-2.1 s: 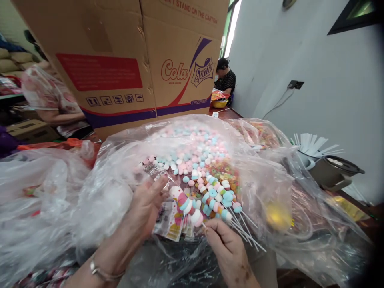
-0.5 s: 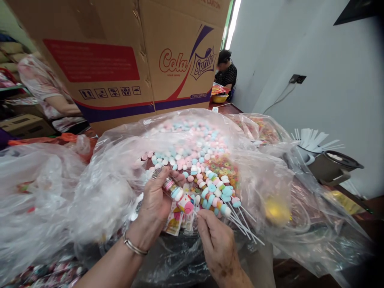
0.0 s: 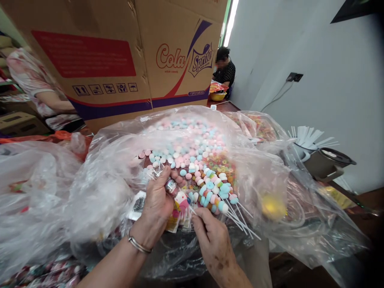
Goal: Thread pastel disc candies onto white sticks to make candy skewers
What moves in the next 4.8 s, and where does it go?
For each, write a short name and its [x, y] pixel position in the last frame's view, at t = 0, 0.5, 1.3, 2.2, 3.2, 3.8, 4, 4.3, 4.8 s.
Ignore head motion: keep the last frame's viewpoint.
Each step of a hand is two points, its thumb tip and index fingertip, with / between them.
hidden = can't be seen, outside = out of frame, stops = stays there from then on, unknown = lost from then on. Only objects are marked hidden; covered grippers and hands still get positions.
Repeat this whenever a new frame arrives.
pastel candy skewer: [175, 192] [182, 191] [180, 185] [172, 222] [172, 245] [197, 230] [210, 229] [198, 217] [198, 224]
printed clear candy wrapper: [170, 186] [174, 180] [177, 180] [170, 224] [170, 247] [197, 230] [212, 228] [200, 216] [196, 228]
left hand: [176, 167]/[172, 171] [194, 181]/[190, 185] [199, 195]/[201, 197] [191, 211]/[188, 218] [198, 227]/[190, 245] [201, 237]/[199, 246] [202, 228]/[200, 239] [206, 219]/[197, 230] [212, 218]/[199, 227]

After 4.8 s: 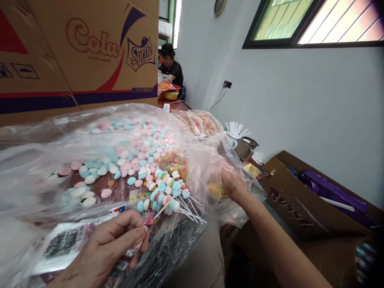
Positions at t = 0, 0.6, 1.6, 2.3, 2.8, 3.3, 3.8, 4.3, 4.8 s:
pastel candy skewer: [137, 240] [138, 255] [126, 262] [114, 272] [148, 203] [128, 215] outside hidden hidden
printed clear candy wrapper: [134, 246] [134, 262] [122, 271] [110, 275] [148, 203] [128, 215] outside hidden hidden
gold twist tie: hidden [247, 170] [138, 214] hidden hidden hidden hidden hidden hidden
left hand: [153, 226]/[140, 243] [156, 232]/[148, 245] [153, 219]/[147, 224] [142, 262]/[148, 256] [150, 218]/[154, 214] [117, 213]/[131, 251] outside unknown
right hand: [219, 181]/[216, 178] [244, 174]/[239, 172] [152, 230]/[145, 229] [147, 254]/[150, 250] [161, 189]/[158, 196] [140, 213]/[139, 224] outside [123, 214]/[120, 219] [119, 205]/[113, 215]

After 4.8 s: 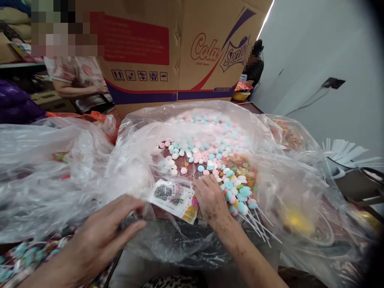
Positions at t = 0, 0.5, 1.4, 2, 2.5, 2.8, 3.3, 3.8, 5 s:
pastel candy skewer: [236, 203] [236, 203] [223, 200] [228, 203] [230, 205] [230, 201] [230, 202] [227, 200] [238, 196]
printed clear candy wrapper: [174, 198] [197, 215] [194, 214] [211, 186] [220, 185] [220, 179] [218, 174] [215, 183] [199, 197]
left hand: [145, 225]/[150, 214] [194, 214]/[188, 226] [185, 216]/[183, 232] [210, 186]/[207, 194] [216, 185]/[211, 193] [215, 182]/[210, 191] [213, 180]/[210, 189] [213, 181]/[213, 191] [194, 196]/[192, 207]
right hand: [198, 184]/[192, 189] [209, 211]/[207, 220] [244, 224]/[239, 217] [245, 214]/[241, 221] [247, 217]/[241, 218] [249, 218]/[241, 211] [246, 221]/[239, 215] [238, 213]/[230, 211] [270, 206]/[260, 209]

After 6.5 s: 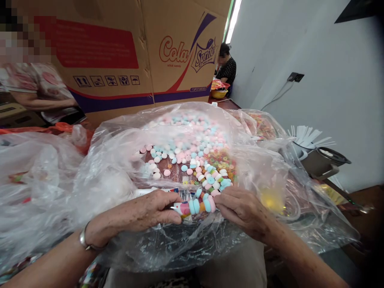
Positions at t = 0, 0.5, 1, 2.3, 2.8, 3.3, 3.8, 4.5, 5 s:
pastel candy skewer: [195, 206] [189, 212] [181, 207] [178, 222] [171, 230] [203, 203] [193, 196] [198, 222] [192, 216]
printed clear candy wrapper: [182, 209] [186, 212] [175, 214] [174, 226] [167, 234] [206, 204] [194, 196] [195, 228] [190, 221]
gold twist tie: hidden hidden hidden hidden hidden hidden hidden [247, 179] [195, 187]
left hand: [184, 220]/[187, 218] [190, 223]/[195, 216] [195, 189]/[188, 201] [198, 201]/[199, 217] [202, 215]/[191, 223] [202, 205]/[202, 215] [203, 191]/[192, 201] [214, 200]/[206, 207] [208, 192]/[202, 195]
right hand: [218, 201]/[217, 210] [203, 208]/[207, 216] [214, 178]/[217, 185] [199, 198]/[197, 204] [201, 217]/[193, 204] [254, 196]/[246, 197] unknown

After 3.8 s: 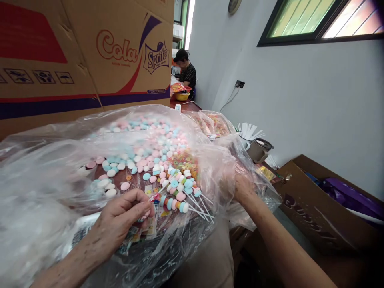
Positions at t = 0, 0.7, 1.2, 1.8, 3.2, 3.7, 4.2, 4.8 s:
pastel candy skewer: [146, 210] [149, 240] [146, 232] [133, 245] [121, 191] hidden hidden hidden
printed clear candy wrapper: [147, 210] [144, 248] [143, 240] [127, 250] [121, 184] hidden hidden hidden
gold twist tie: hidden [201, 178] [150, 198] hidden [123, 209] hidden hidden hidden
printed clear candy wrapper: hidden hidden hidden hidden hidden [105, 231] [98, 232] [112, 276]
left hand: [156, 201]/[146, 215] [166, 209]/[160, 218] [161, 201]/[157, 206] [160, 226]/[160, 223] [127, 190]/[133, 187] unknown

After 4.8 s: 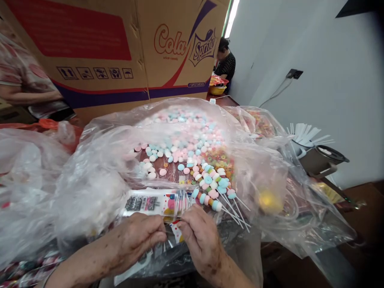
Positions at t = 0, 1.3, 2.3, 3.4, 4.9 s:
printed clear candy wrapper: [157, 246] [172, 219] [149, 193] [203, 173] [196, 166]
pastel candy skewer: [207, 200] [206, 200] [205, 199] [221, 185] [211, 189]
left hand: [163, 234]/[154, 245] [163, 223]/[155, 244] [150, 191]/[147, 205] [208, 173]/[207, 178] [199, 170]/[200, 177]
right hand: [185, 222]/[181, 234] [224, 206]/[223, 213] [223, 209]/[221, 215] [247, 194]/[244, 202] [221, 202]/[217, 210]

